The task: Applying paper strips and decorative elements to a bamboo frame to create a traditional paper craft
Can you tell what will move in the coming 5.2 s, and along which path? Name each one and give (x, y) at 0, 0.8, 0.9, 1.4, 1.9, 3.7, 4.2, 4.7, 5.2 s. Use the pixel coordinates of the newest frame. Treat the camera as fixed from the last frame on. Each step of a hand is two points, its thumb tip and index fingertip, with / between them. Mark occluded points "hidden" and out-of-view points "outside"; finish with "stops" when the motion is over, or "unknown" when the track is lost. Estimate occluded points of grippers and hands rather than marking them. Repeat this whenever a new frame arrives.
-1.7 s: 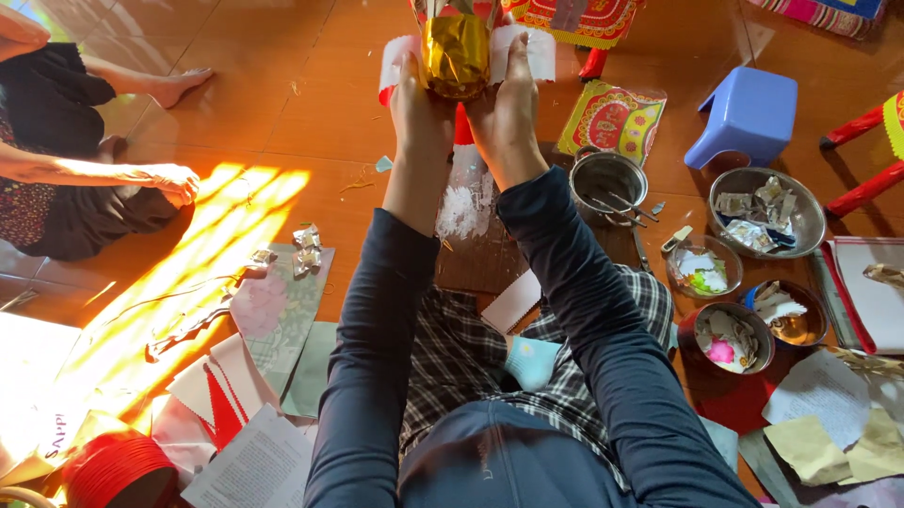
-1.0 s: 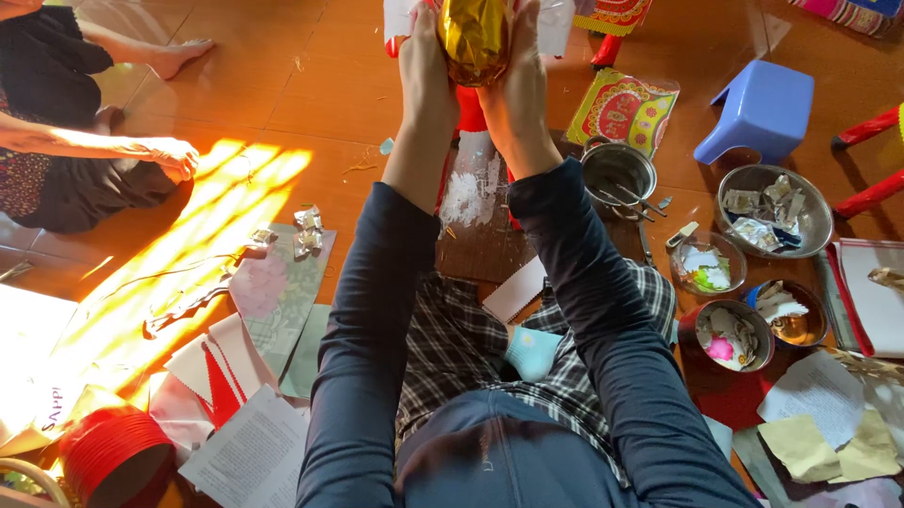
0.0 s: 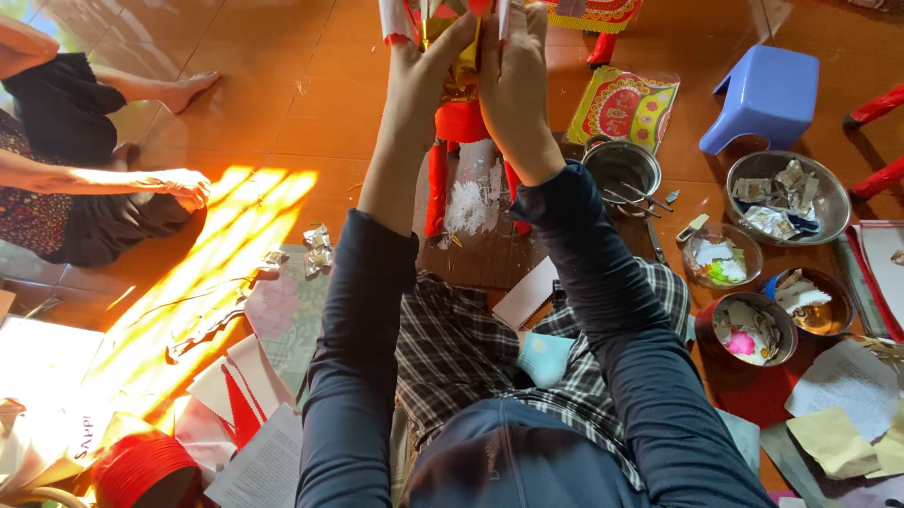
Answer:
red paper horse on bamboo frame: (460, 85) (469, 90) (469, 91) (462, 95) (460, 91) (455, 102) (458, 110) (456, 110) (454, 83)
red and white paper strip: (398, 20) (398, 13) (402, 15) (410, 4) (409, 12) (413, 41) (410, 42) hidden hidden
left hand: (465, 26)/(456, 2) (442, 18)/outside (442, 17)/outside (432, 9)/outside (411, 27)/outside (414, 21)/(428, 2) outside/(427, 2) outside (453, 168)/(450, 130)
right hand: (487, 26)/outside (452, 18)/outside (448, 10)/outside outside outside (438, 16)/outside unknown

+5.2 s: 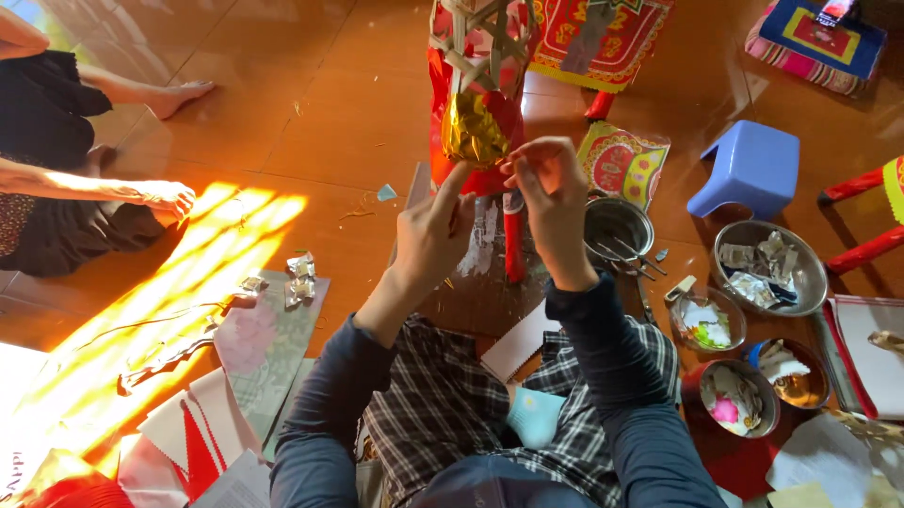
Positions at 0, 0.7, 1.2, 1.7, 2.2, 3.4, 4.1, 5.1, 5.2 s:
red paper horse on bamboo frame: (477, 113) (477, 113) (513, 158) (528, 126) (487, 191) (479, 169) (484, 177) stops
red and white serrated paper strip: (518, 343) (518, 343) (518, 343) (518, 343) (518, 343) (518, 343) (515, 367) (503, 349) (508, 353)
left hand: (468, 194)/(471, 160) (417, 268)/(406, 239) (453, 318)/(446, 282) (439, 306)/(410, 289) (455, 316)/(447, 301) (473, 331)/(455, 309) (506, 369)/(518, 346) (510, 357)/(512, 351) (513, 357)/(513, 350)
right hand: (520, 155)/(523, 152) (497, 260)/(489, 254) (460, 253)/(471, 235) (484, 225)/(490, 231) (552, 215)/(562, 182) (569, 351)/(567, 339) (529, 357)/(525, 354) (659, 299)/(683, 294) (646, 291)/(671, 280)

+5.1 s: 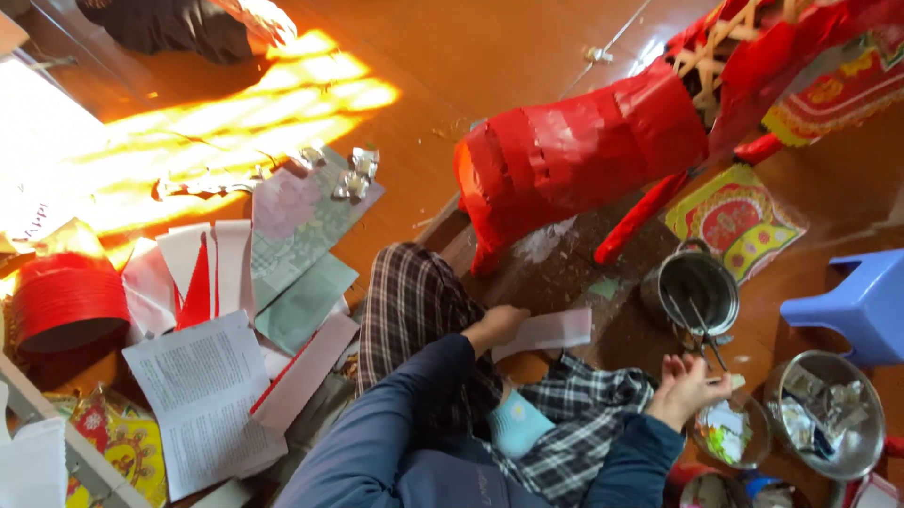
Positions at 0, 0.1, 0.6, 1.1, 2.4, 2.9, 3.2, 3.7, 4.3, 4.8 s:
red and white serrated paper strip: (544, 332) (544, 339) (555, 332) (538, 299) (535, 298) (529, 295) (540, 286) (539, 292) (524, 293) (542, 276)
thin glue brush: (709, 336) (709, 336) (672, 321) (664, 307) (560, 307) (542, 320) (549, 355) (558, 345) (541, 291) (574, 312)
left hand: (521, 325)/(526, 321) (523, 326)/(527, 321) (533, 316)/(528, 320) (526, 297)/(523, 298) (520, 329)/(509, 316) (505, 325)/(496, 325) (515, 309)/(501, 309) (515, 312)/(500, 312) (488, 330)/(495, 326) (516, 318)/(516, 309)
right hand: (700, 356)/(727, 365) (692, 342)/(724, 346) (672, 342)/(686, 323) (651, 344)/(666, 331) (563, 360)/(562, 343) (541, 365)/(540, 358) (546, 413)/(542, 396) (553, 397)/(555, 376) (536, 332)/(541, 301) (557, 330)/(574, 310)

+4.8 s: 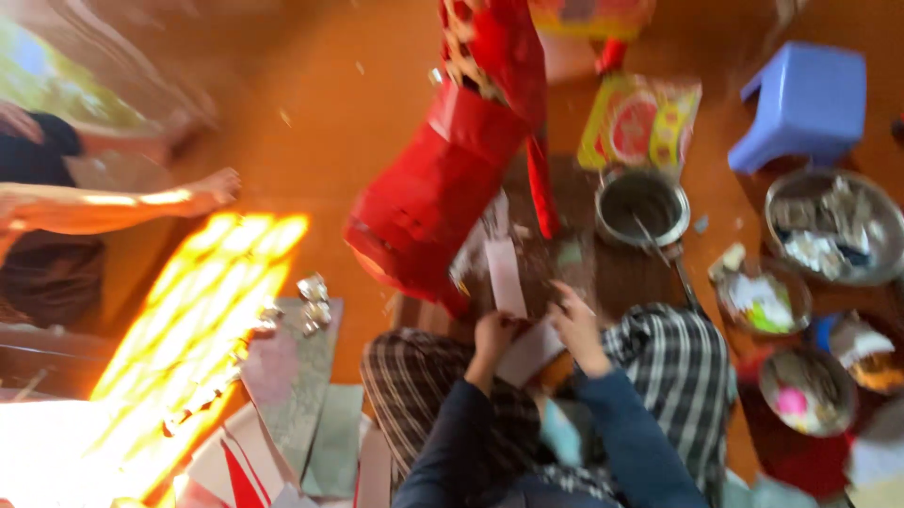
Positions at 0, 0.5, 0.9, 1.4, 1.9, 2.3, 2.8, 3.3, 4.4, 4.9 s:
red paper horse on bamboo frame: (452, 162) (452, 162) (486, 123) (487, 151) (485, 162) (485, 162) (485, 162) (492, 153) (494, 161) (495, 164)
red and white serrated paper strip: (504, 278) (517, 336) (529, 362) (582, 346) (554, 301) (540, 257) (495, 115) (497, 95) (497, 116) (498, 119)
thin glue brush: (551, 286) (698, 208) stops
left hand: (519, 322)/(514, 314) (516, 349)/(521, 340) (515, 364)/(522, 365) (567, 347)/(571, 340) (544, 293)/(545, 281) (478, 271)/(478, 260) (411, 80)/(426, 100) (453, 62)/(457, 76) (449, 78)/(452, 72) (455, 74)/(473, 76)
right hand: (552, 309)/(553, 284) (573, 247)/(559, 240) (474, 287)/(464, 260) (532, 299)/(519, 282) (571, 330)/(574, 317) (609, 246)/(614, 243) (556, 72)/(546, 86) (546, 69)/(541, 83) (563, 86)/(579, 61) (563, 110)/(560, 74)

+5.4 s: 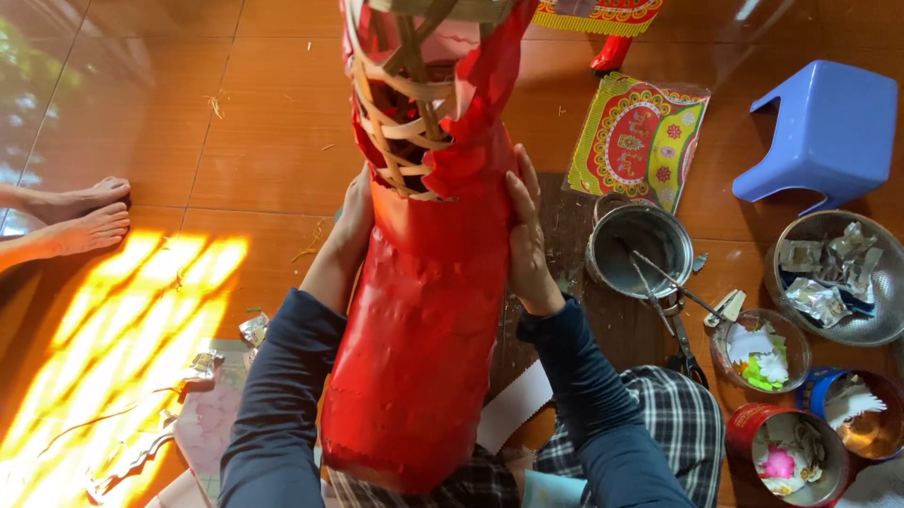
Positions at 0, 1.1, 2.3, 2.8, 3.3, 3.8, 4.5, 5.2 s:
red paper horse on bamboo frame: (431, 268) (458, 223) (425, 237) (417, 237) (411, 223) (424, 214) (430, 299) (430, 299)
left hand: (375, 156)/(384, 138) (366, 309)/(374, 303) (338, 288)/(347, 243) (323, 296)/(329, 242) (365, 288)/(349, 267) (374, 279)/(364, 268) (443, 352)/(432, 348) (483, 385)/(476, 368)
right hand: (520, 229)/(504, 167) (425, 350)/(435, 309) (445, 300)/(411, 295) (421, 305)/(411, 292) (432, 342)/(427, 326) (440, 321)/(450, 300) (572, 331)/(577, 333) (647, 365)/(647, 364)

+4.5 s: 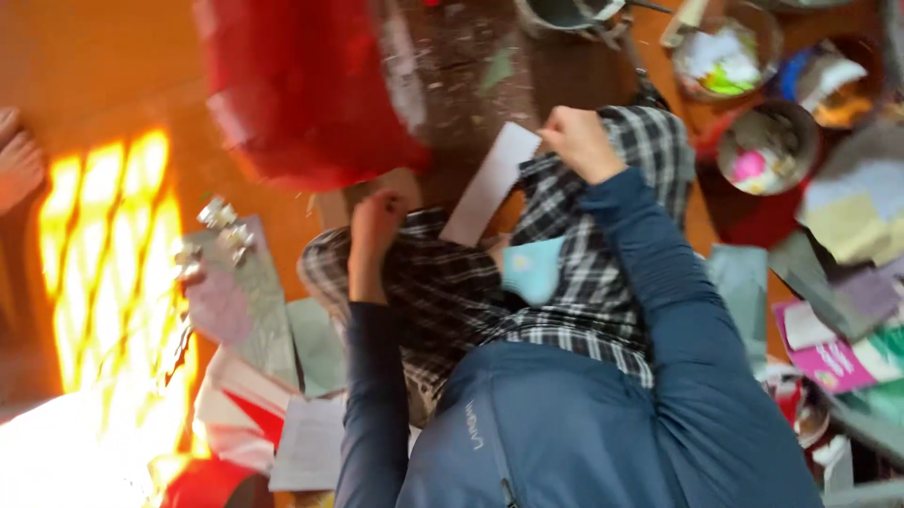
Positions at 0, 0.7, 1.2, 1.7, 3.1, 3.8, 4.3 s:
thin glue brush: (601, 4) (601, 4) (601, 4) (601, 4) (560, 68) (554, 50) (499, 163)
left hand: (411, 199)/(400, 199) (457, 220)/(447, 205) (443, 213)/(437, 209) (461, 224)/(455, 217) (482, 192)/(466, 173) (483, 184)/(469, 171) (470, 183)/(460, 177)
right hand: (538, 134)/(545, 134) (619, 142)/(619, 140) (712, 231)/(719, 234) (758, 250)/(764, 247) (572, 122)/(575, 96) (571, 96)/(562, 91) (527, 191)/(517, 174)

